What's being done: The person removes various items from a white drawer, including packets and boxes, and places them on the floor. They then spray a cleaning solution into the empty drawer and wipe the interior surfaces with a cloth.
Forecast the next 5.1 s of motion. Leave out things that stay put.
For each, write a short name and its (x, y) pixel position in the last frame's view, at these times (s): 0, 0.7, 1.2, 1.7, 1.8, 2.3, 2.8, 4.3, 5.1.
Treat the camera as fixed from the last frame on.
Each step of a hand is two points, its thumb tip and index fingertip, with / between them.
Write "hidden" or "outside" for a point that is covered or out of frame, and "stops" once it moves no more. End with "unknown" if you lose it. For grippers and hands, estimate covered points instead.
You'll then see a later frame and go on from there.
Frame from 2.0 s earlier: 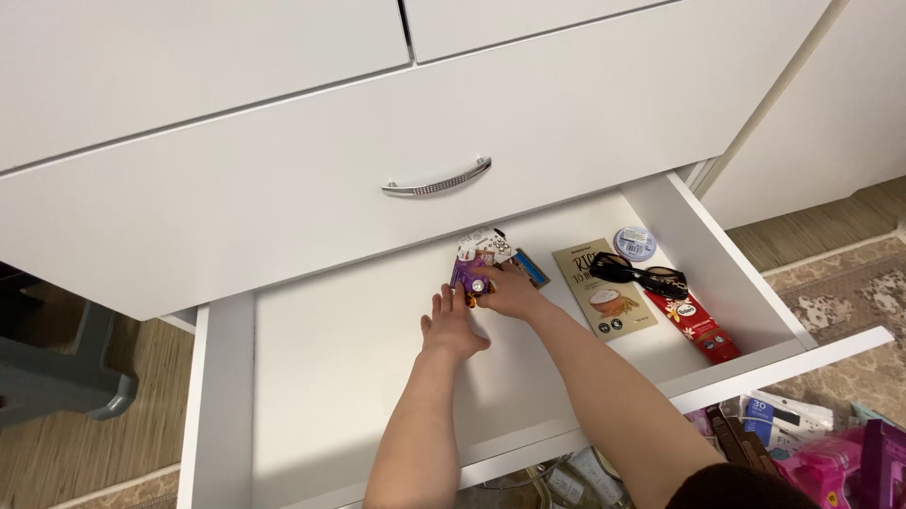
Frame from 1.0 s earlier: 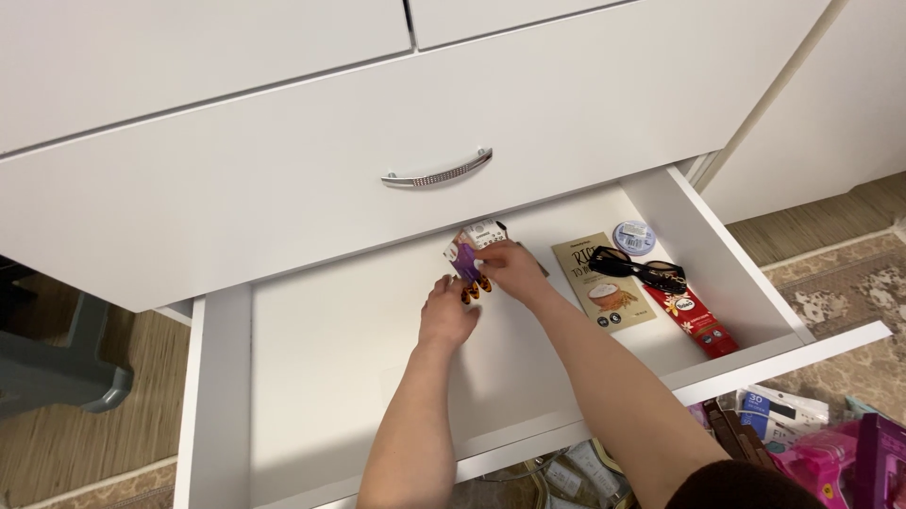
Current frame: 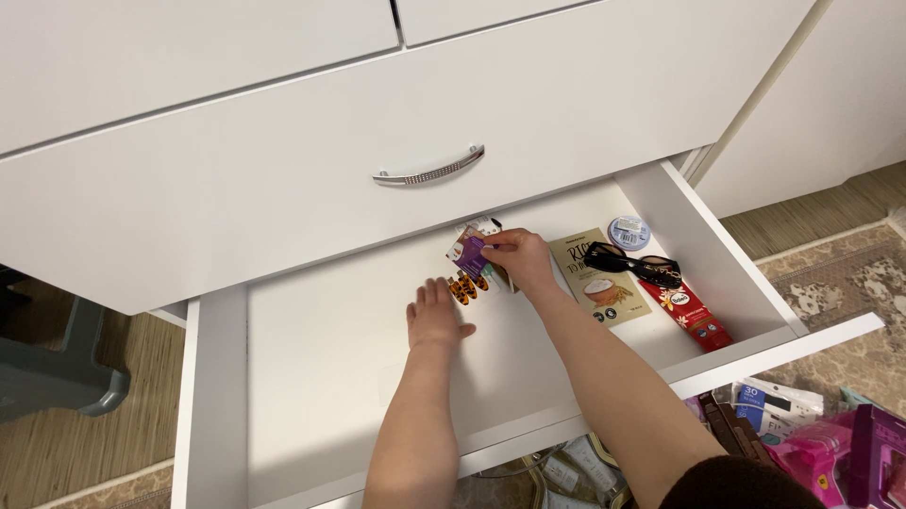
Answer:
small purple sachet: (470, 253) (475, 257) (477, 255) (488, 266) (488, 265) (561, 274) (794, 344) outside outside
card of leopard-print hair clips: (470, 287) (476, 305) (478, 312) (459, 296) (461, 285) (539, 279) (763, 349) outside outside
left hand: (471, 331)/(440, 276) (465, 336)/(450, 286) (468, 354)/(444, 295) (458, 317)/(446, 282) (464, 306)/(445, 272) (570, 324)/(536, 263) (821, 429)/(745, 309) (610, 428)/(555, 443) (596, 373)/(563, 390)
right hand: (484, 253)/(490, 241) (489, 252)/(490, 243) (491, 252)/(489, 242) (505, 265)/(499, 248) (509, 270)/(500, 250) (579, 296)/(568, 277) (811, 365)/(791, 341) outside (602, 308)/(619, 266)

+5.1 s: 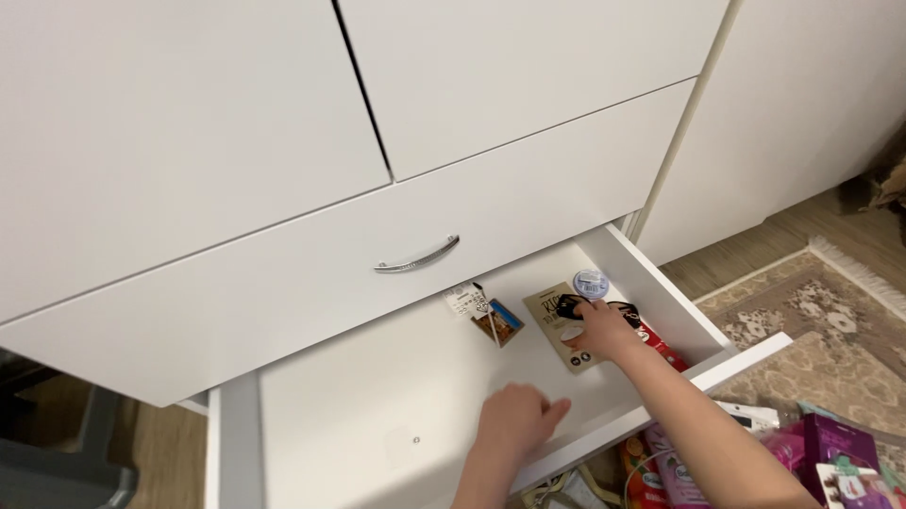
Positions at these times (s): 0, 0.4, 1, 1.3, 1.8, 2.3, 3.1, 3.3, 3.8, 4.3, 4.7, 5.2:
black sunglasses: (597, 310) (589, 308) (572, 338) (575, 340) (566, 335) (563, 325) (730, 358) (850, 438) outside outside outside outside
beige rice face mask packet: (562, 327) (562, 327) (565, 315) (566, 315) (556, 314) (550, 299) (716, 320) (844, 396) outside outside outside outside
left hand: (566, 403)/(543, 423) (561, 331)/(548, 341) (561, 334)/(562, 339) (566, 334)/(563, 339) (550, 345)/(548, 336) (542, 342)/(529, 318) (682, 378)/(650, 327) (794, 457)/(737, 375) outside/(868, 499) outside/(848, 498) outside/(758, 441) (662, 364)/(628, 323)
right hand: (570, 346)/(579, 308) (596, 323)/(593, 302) (589, 344)/(584, 331) (598, 350)/(593, 341) (589, 349)/(574, 336) (574, 343)/(570, 322) (722, 381)/(725, 351) (826, 458)/(832, 425) outside outside outside/(852, 474) (669, 367)/(673, 331)

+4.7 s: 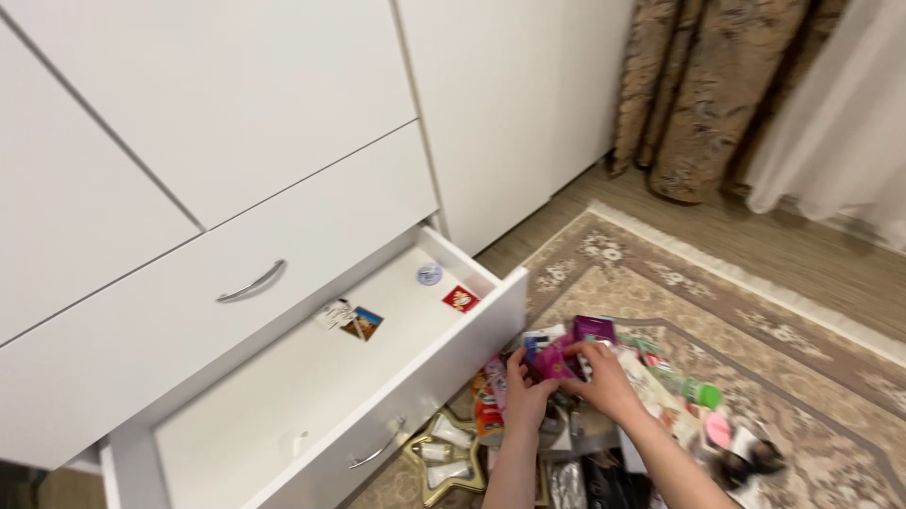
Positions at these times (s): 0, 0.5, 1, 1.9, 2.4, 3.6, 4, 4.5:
red cream tube: (462, 300) (462, 300) (464, 308) (459, 316) (443, 296) (521, 284) (564, 339) (551, 335)
left hand: (559, 383)/(522, 350) (442, 313)/(422, 292) (455, 316)/(438, 299) (457, 316)/(458, 315) (450, 315)/(433, 296) (531, 323)/(507, 285) (593, 364)/(569, 325) (514, 328)/(497, 301)
right hand: (565, 382)/(569, 352) (450, 315)/(452, 290) (454, 314)/(459, 286) (441, 309)/(455, 321) (434, 302)/(451, 299) (521, 303)/(532, 290) (574, 329)/(587, 306) (508, 315)/(514, 298)

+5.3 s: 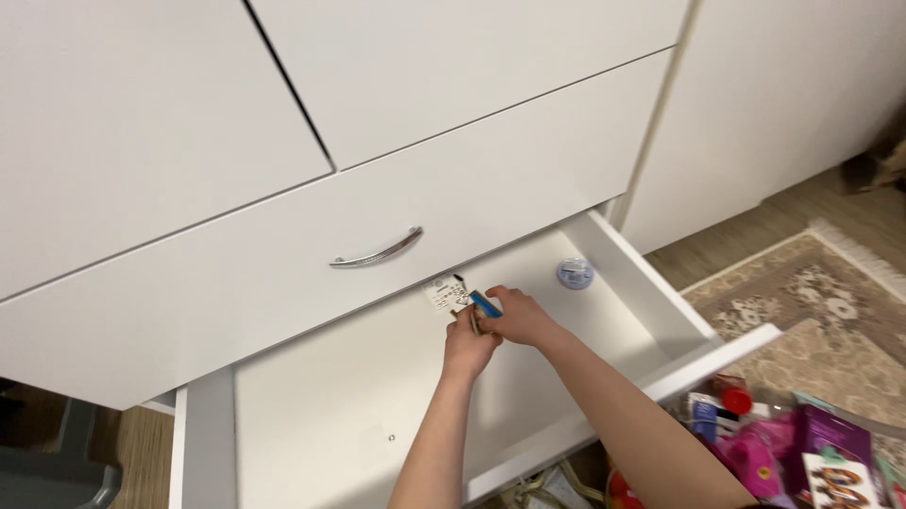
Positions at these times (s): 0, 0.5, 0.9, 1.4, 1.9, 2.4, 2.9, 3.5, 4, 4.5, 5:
blue and brown picture magnet: (478, 311) (466, 304) (469, 316) (477, 323) (486, 316) (523, 311) (674, 327) (690, 401) (702, 457) stops
thin eyebrow brush: (469, 303) (461, 295) (463, 305) (471, 310) (477, 307) (526, 290) (685, 294) hidden hidden hidden hidden
left hand: (501, 335)/(481, 312) (470, 327)/(434, 306) (479, 328)/(471, 314) (477, 339)/(474, 326) (475, 344)/(478, 320) (527, 353)/(524, 312) (693, 399)/(692, 330) outside/(797, 448) (710, 429)/(700, 368) (549, 349)/(534, 304) (486, 345)/(470, 305)
right hand: (483, 325)/(491, 293) (470, 320)/(481, 288) (478, 319)/(488, 299) (482, 321)/(487, 321) (480, 317)/(481, 315) (526, 325)/(521, 309) (683, 342)/(677, 314) (780, 471)/(799, 426) (711, 394)/(724, 343) (545, 340)/(547, 294) (519, 323)/(507, 281)

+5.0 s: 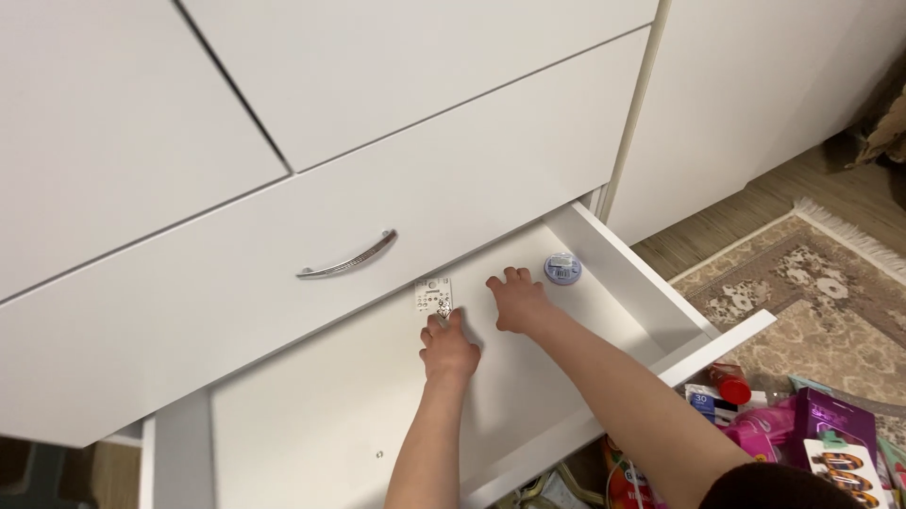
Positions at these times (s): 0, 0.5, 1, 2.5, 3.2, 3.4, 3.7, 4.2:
white earring card: (435, 297) (441, 299) (454, 301) (481, 303) (500, 289) (535, 298) (632, 331) (763, 439)
round lilac tin: (562, 269) (562, 269) hidden (506, 283) (541, 286) (587, 304) (711, 355) outside
left hand: (474, 351)/(456, 310) (461, 331)/(452, 296) (463, 332)/(453, 302) (491, 327)/(460, 289) (534, 322)/(520, 279) (572, 338)/(549, 286) (686, 396)/(653, 318) outside/(758, 415)
right hand: (507, 326)/(493, 284) (553, 307)/(546, 274) (545, 304)/(528, 270) (508, 312)/(498, 271) (550, 316)/(533, 259) (601, 338)/(578, 272) (730, 403)/(709, 318) (840, 496)/(816, 416)

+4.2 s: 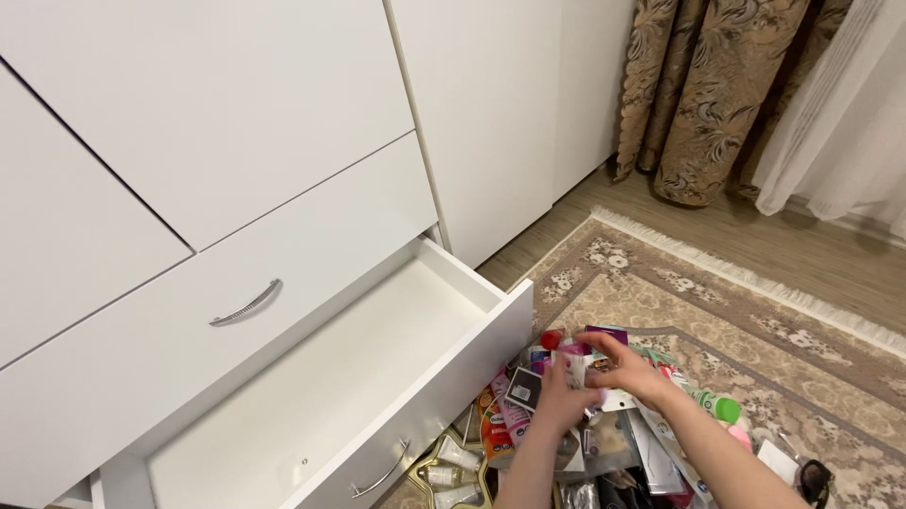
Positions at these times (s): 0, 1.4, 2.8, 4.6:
small clear plastic piece: (300, 464) hidden (241, 437) hidden
left hand: (602, 398)/(556, 350) (299, 425)/(281, 402) (264, 454)/(259, 449) unknown
right hand: (590, 381)/(576, 337) (314, 418)/(300, 396) (269, 444)/(262, 446) outside

